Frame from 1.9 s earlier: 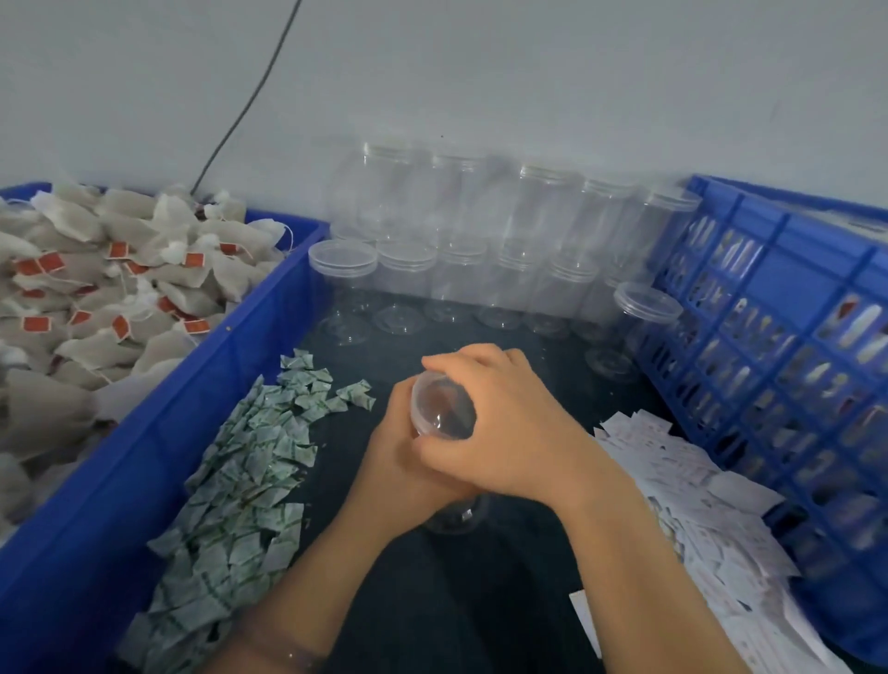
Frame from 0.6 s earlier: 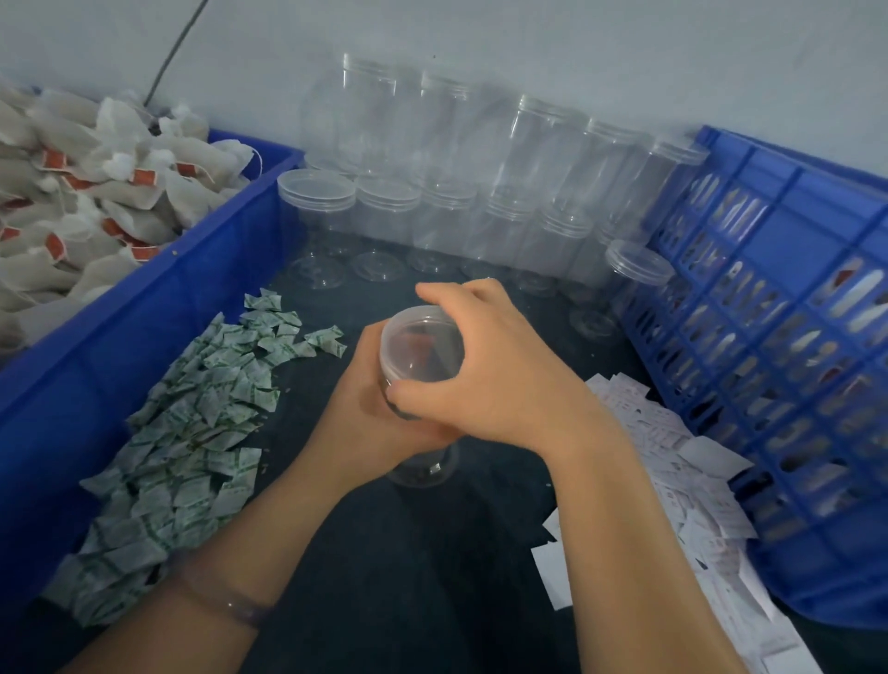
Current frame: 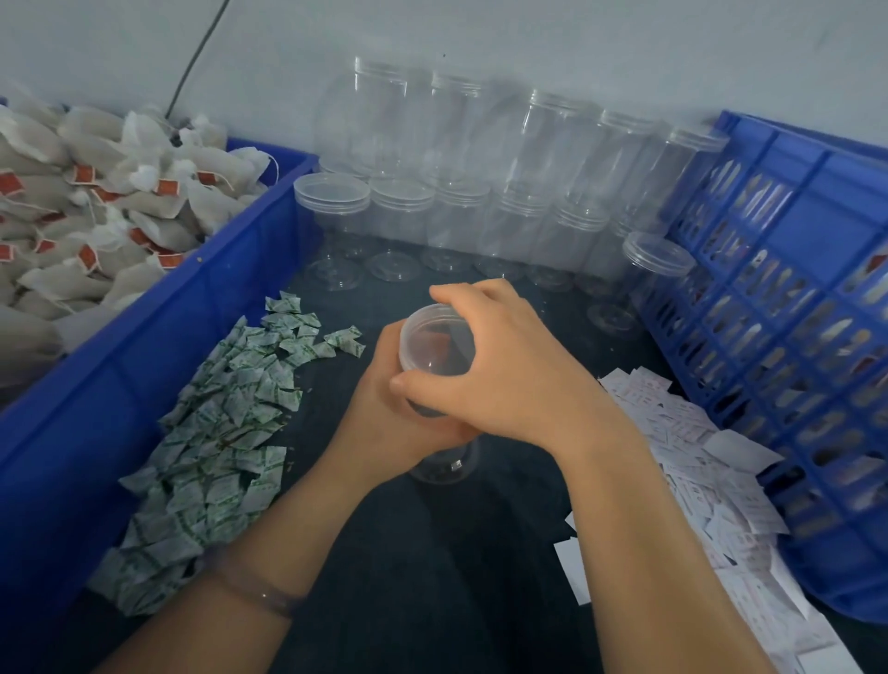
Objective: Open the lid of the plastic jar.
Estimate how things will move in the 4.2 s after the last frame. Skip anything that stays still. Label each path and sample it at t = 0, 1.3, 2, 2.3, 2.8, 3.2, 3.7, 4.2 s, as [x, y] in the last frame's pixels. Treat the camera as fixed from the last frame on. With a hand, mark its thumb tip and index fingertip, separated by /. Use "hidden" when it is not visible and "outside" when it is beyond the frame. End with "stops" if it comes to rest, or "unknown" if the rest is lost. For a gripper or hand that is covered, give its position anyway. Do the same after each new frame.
clear plastic jar: [444, 414] [449, 414] [452, 417] [453, 416] [463, 400] stops
clear plastic jar lid: [444, 343] [449, 343] [453, 346] [470, 313] [506, 339] [488, 373] [484, 382] [484, 382]
left hand: [478, 420]/[440, 327] [489, 421]/[467, 328] [496, 428]/[455, 325] [500, 429]/[456, 332] [501, 432]/[456, 328] stops
right hand: [386, 378]/[418, 278] [378, 387]/[421, 277] [414, 391]/[420, 270] [432, 344]/[433, 253] [502, 305]/[477, 323] [517, 334]/[502, 354] [503, 284]/[484, 295] [487, 276]/[446, 292]

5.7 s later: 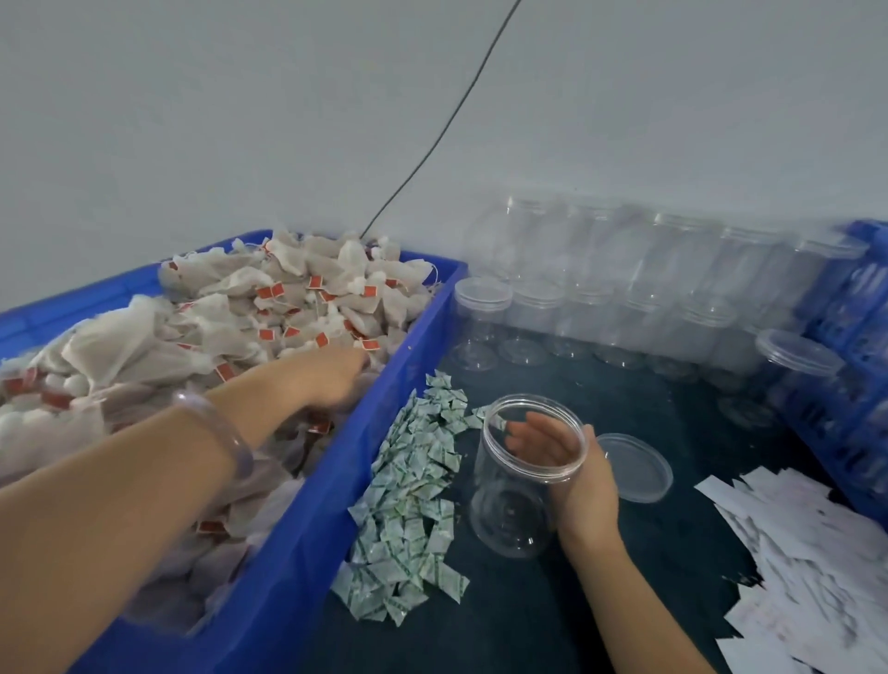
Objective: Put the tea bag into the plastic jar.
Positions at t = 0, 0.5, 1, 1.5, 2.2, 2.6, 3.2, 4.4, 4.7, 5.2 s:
clear plastic jar: [524, 475] [524, 475] [486, 462] [491, 466] [476, 460] [475, 462] [474, 459] [482, 466] [481, 466] [481, 476]
white tea bag with red tag: hidden [371, 359] [382, 300] [477, 448] [454, 474] stops
white tea bag with red tag: hidden hidden hidden hidden hidden [391, 318] [487, 509] stops
white tea bag with red tag: hidden hidden hidden hidden hidden hidden hidden [369, 320] [453, 339] [486, 418]
left hand: [367, 391]/[367, 386] [361, 371]/[385, 351] [380, 295]/[366, 275] [507, 429]/[501, 391] [369, 379]/[354, 378] [406, 314]/[414, 281] [465, 353]/[478, 350] [390, 341]/[394, 288] [469, 342]/[458, 320] [492, 374]/[514, 361]
right hand: [575, 420]/[520, 424] [576, 423]/[522, 425] [538, 405]/[480, 410] [541, 413]/[489, 417] [532, 403]/[471, 411] [531, 407]/[474, 411] [530, 410]/[476, 416] [539, 426]/[469, 432] [539, 424]/[469, 430] [536, 417]/[475, 413]

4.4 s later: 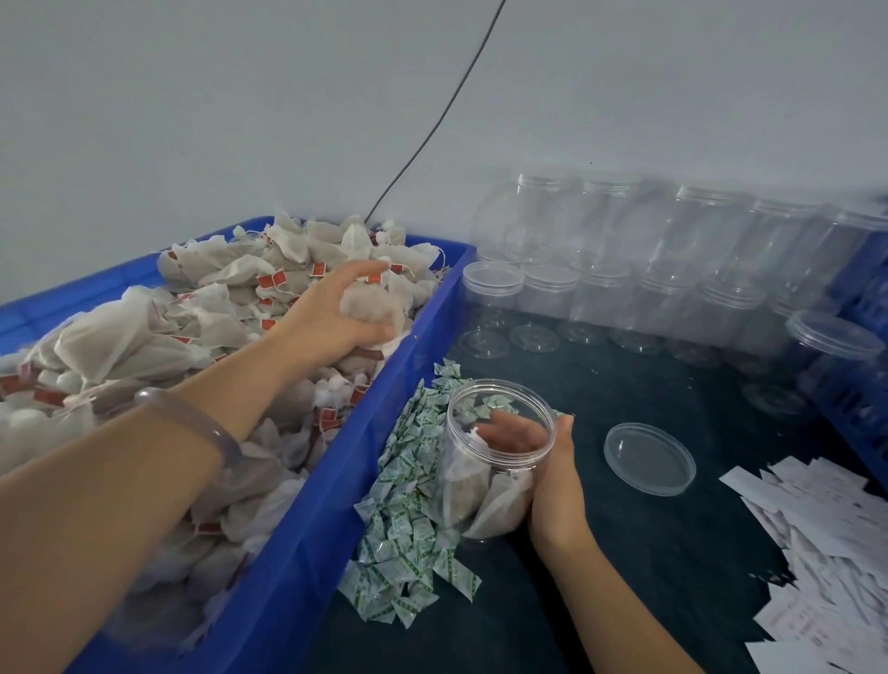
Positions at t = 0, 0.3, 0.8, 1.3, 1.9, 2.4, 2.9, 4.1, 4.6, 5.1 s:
white tea bag with red tag: [372, 308] [460, 327] [497, 411] [477, 469] [477, 469] [477, 469] [477, 469] hidden hidden hidden
white tea bag with red tag: hidden hidden hidden hidden hidden [413, 288] [502, 479] stops
white tea bag with red tag: hidden hidden hidden hidden hidden hidden hidden [339, 357] [354, 350] [499, 386]
left hand: [395, 330]/[397, 274] [477, 330]/[464, 307] [502, 364]/[526, 351] [412, 297]/[440, 299] [306, 387]/[316, 374] [400, 273]/[390, 262] [444, 305]/[452, 314] [324, 316]/[344, 319] [355, 313]/[363, 318] [487, 351]/[508, 346]
right hand: [553, 418]/[478, 424] [553, 416]/[479, 422] [550, 408]/[484, 404] [559, 407]/[484, 420] [557, 406]/[484, 416] [555, 404]/[482, 421] [551, 401]/[481, 418] [555, 409]/[481, 414] [554, 412]/[482, 414] [553, 400]/[480, 417]

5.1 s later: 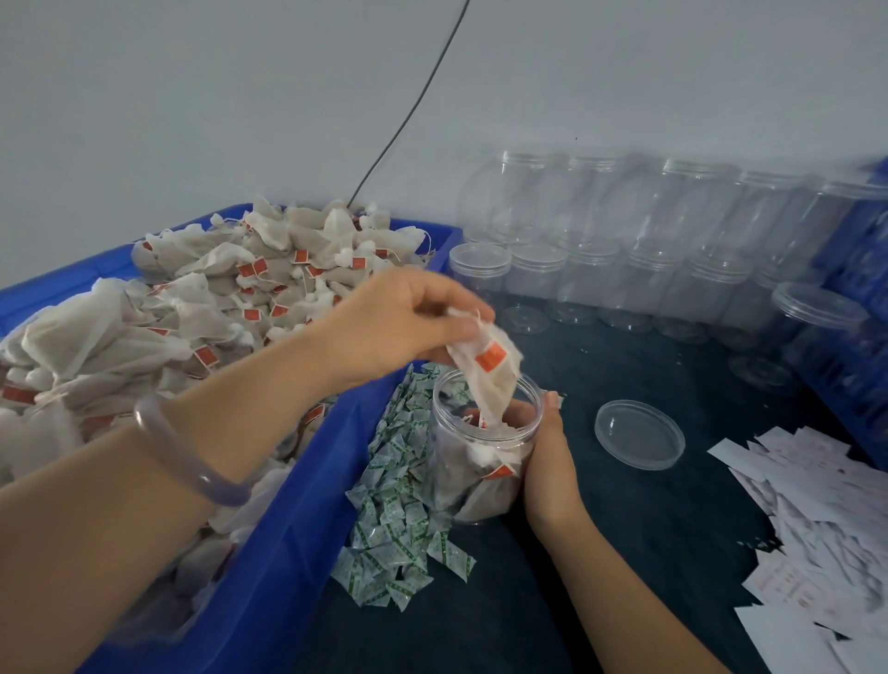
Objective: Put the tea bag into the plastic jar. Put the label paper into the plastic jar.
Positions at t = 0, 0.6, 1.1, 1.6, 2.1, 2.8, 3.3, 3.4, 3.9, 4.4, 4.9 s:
clear plastic jar: [480, 447] [485, 456] [616, 490] [610, 468] [612, 468] [610, 468] [623, 472] [630, 474] stops
white tea bag with red tag: [490, 457] [490, 457] [632, 515] [644, 511] stops
white tea bag with red tag: [487, 367] hidden hidden [601, 445] stops
small green desiccant packet: hidden hidden hidden hidden [462, 415] [643, 474] stops
white label paper with red print: hidden hidden hidden hidden hidden [747, 455] [747, 455] [738, 455] [710, 457] [702, 462] [695, 459]
left hand: [474, 332]/[495, 325] [486, 400]/[486, 422] [636, 441]/[634, 446] [483, 385]/[495, 381] [455, 409]/[470, 387] [554, 366]/[578, 356] [553, 403]/[616, 429] [562, 405]/[633, 430] stops
right hand: [543, 380]/[470, 399] [550, 381]/[476, 394] [695, 426]/[614, 435] [687, 424]/[605, 424] [690, 426]/[602, 424] [687, 425]/[603, 421] [716, 435]/[722, 407] [731, 471]/[750, 435] [722, 469]/[725, 444] [708, 463]/[715, 438] [695, 459]/[692, 442]

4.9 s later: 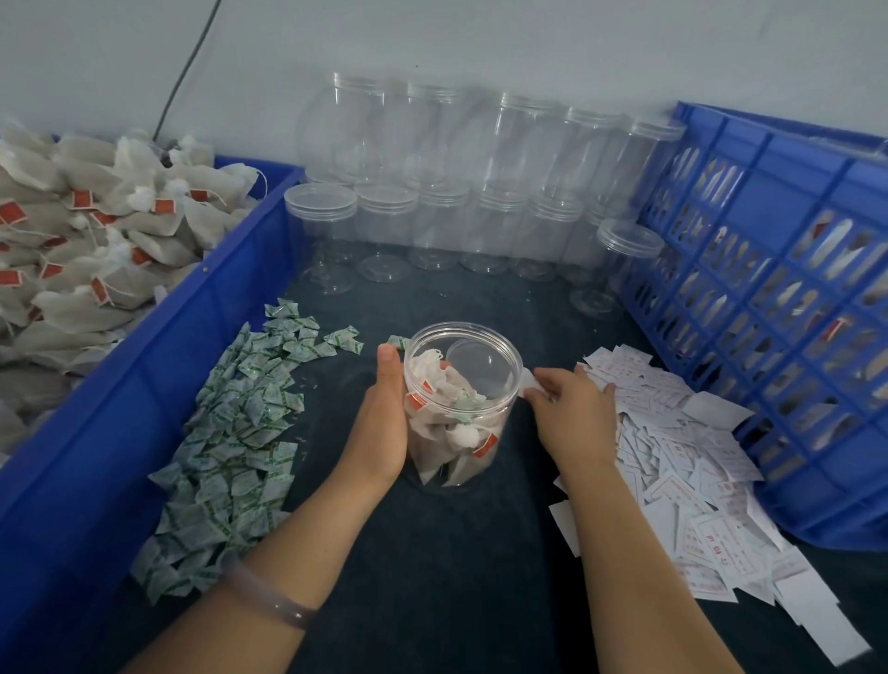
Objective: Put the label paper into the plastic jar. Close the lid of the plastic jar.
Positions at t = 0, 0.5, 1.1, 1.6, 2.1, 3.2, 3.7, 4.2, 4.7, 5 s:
clear plastic jar: [458, 406] [459, 407] [459, 407] [458, 406] [458, 407] [446, 398] [441, 409] [439, 411] [440, 413] [449, 416]
clear plastic jar lid: [476, 367] [476, 367] [476, 367] [476, 367] hidden [478, 358] [445, 337] [441, 356] stops
white label paper with red print: [531, 384] [532, 386] [535, 384] [545, 327] [485, 328] [431, 386] stops
left hand: [390, 343]/[467, 360] [390, 340]/[466, 358] [389, 343]/[467, 360] [391, 345]/[471, 364] [389, 342]/[467, 360] [369, 337]/[453, 365] [373, 337]/[445, 360] [375, 338]/[438, 360] [384, 335]/[436, 362] [410, 374]/[419, 355]
right hand: [535, 383]/[534, 369] [527, 385]/[529, 370] [538, 386]/[545, 361] [557, 327]/[565, 288] [469, 356]/[492, 297] [468, 363]/[502, 325] [427, 355]/[429, 331] [392, 394]/[414, 323] [397, 386]/[412, 331] [378, 390]/[421, 358]

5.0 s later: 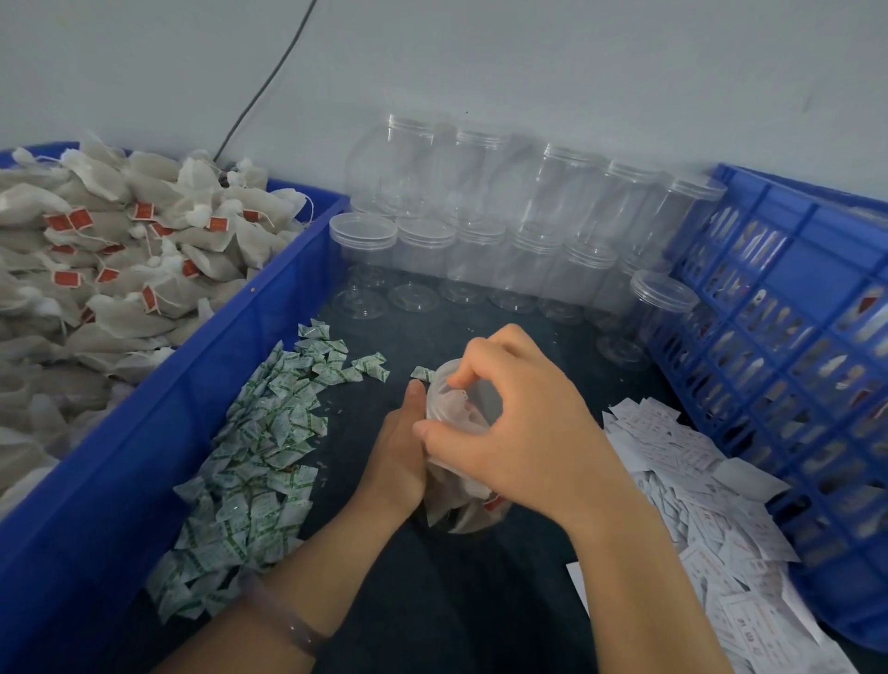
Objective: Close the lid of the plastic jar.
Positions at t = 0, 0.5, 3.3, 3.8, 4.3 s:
clear plastic jar: [470, 456] [468, 457] hidden hidden [455, 437]
left hand: [434, 408]/[447, 391] [421, 377]/[492, 408] unknown
right hand: [410, 427]/[455, 399] [404, 440]/[396, 377] [423, 414]/[406, 346] [426, 433]/[427, 333] [434, 446]/[457, 379]

